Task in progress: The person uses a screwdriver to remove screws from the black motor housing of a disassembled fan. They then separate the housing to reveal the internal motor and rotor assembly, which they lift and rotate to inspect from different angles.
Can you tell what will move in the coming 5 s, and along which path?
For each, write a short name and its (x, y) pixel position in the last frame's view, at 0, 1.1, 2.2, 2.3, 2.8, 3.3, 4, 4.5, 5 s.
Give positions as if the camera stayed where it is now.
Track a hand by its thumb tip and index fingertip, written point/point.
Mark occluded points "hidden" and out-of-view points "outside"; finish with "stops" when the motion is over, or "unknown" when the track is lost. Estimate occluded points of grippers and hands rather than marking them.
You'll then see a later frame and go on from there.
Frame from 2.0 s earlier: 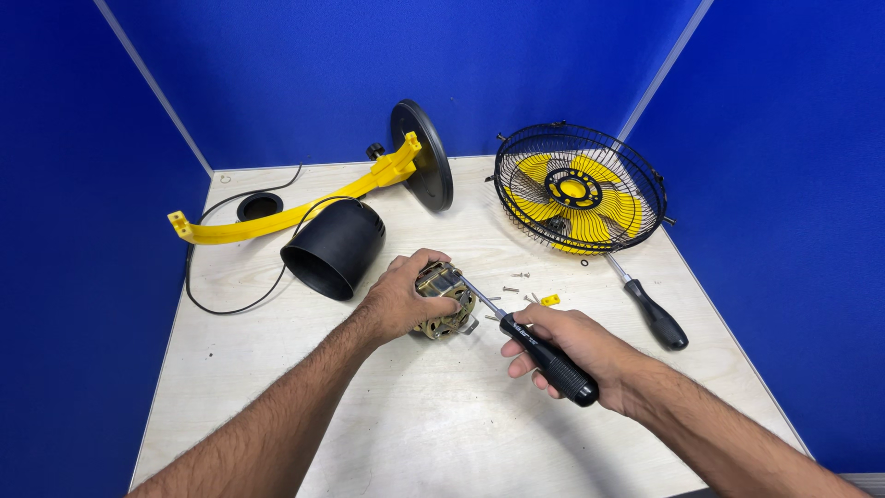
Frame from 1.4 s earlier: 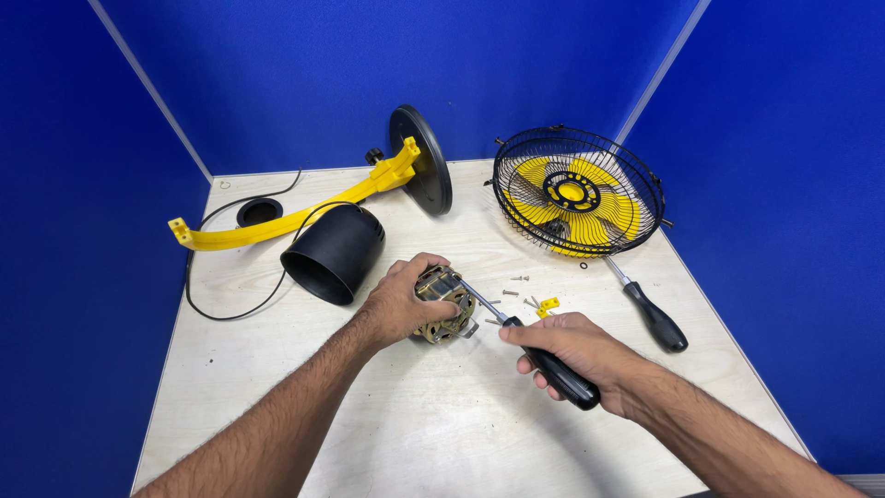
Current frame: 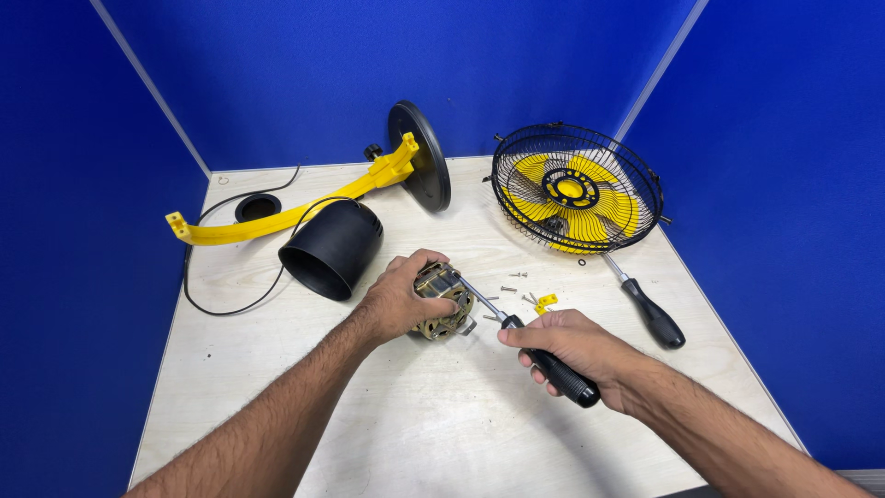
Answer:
right hand: (503, 330)/(518, 350) (509, 331)/(521, 352) (511, 331)/(523, 352) (508, 333)/(522, 350) (519, 323)/(521, 357) (507, 332)/(524, 351) (511, 330)/(522, 355) (515, 329)/(520, 358) (521, 329)/(516, 360)

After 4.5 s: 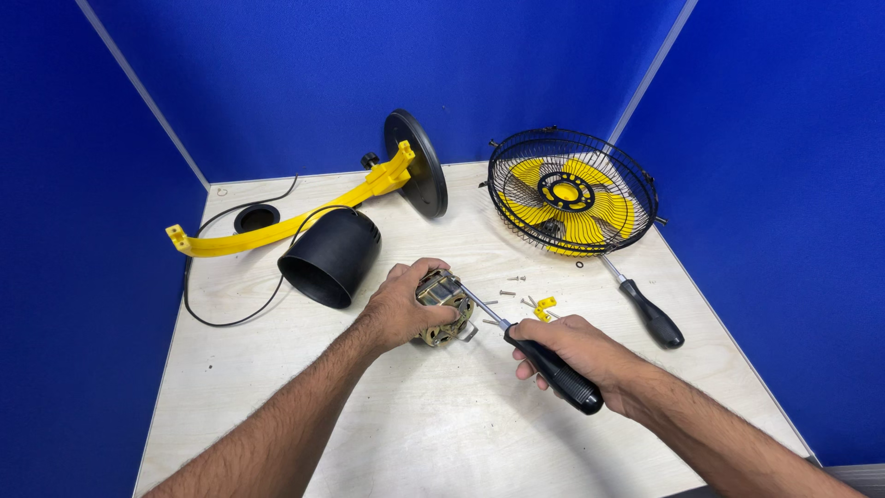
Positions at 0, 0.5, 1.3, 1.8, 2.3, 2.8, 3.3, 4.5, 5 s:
black-handled Phillips screwdriver: (530, 349) (531, 350) (528, 370) (523, 373) (529, 369) (528, 371) (528, 369) (496, 301) (492, 309)
left hand: (452, 317)/(443, 270) (452, 317)/(443, 270) (456, 334)/(450, 281) stops
right hand: (514, 333)/(520, 362) (520, 333)/(516, 363) (515, 369)/(525, 387) (504, 374)/(519, 388) (510, 368)/(524, 378) (507, 372)/(522, 384) (511, 363)/(516, 387) (464, 306)/(464, 311) (465, 317)/(467, 305)

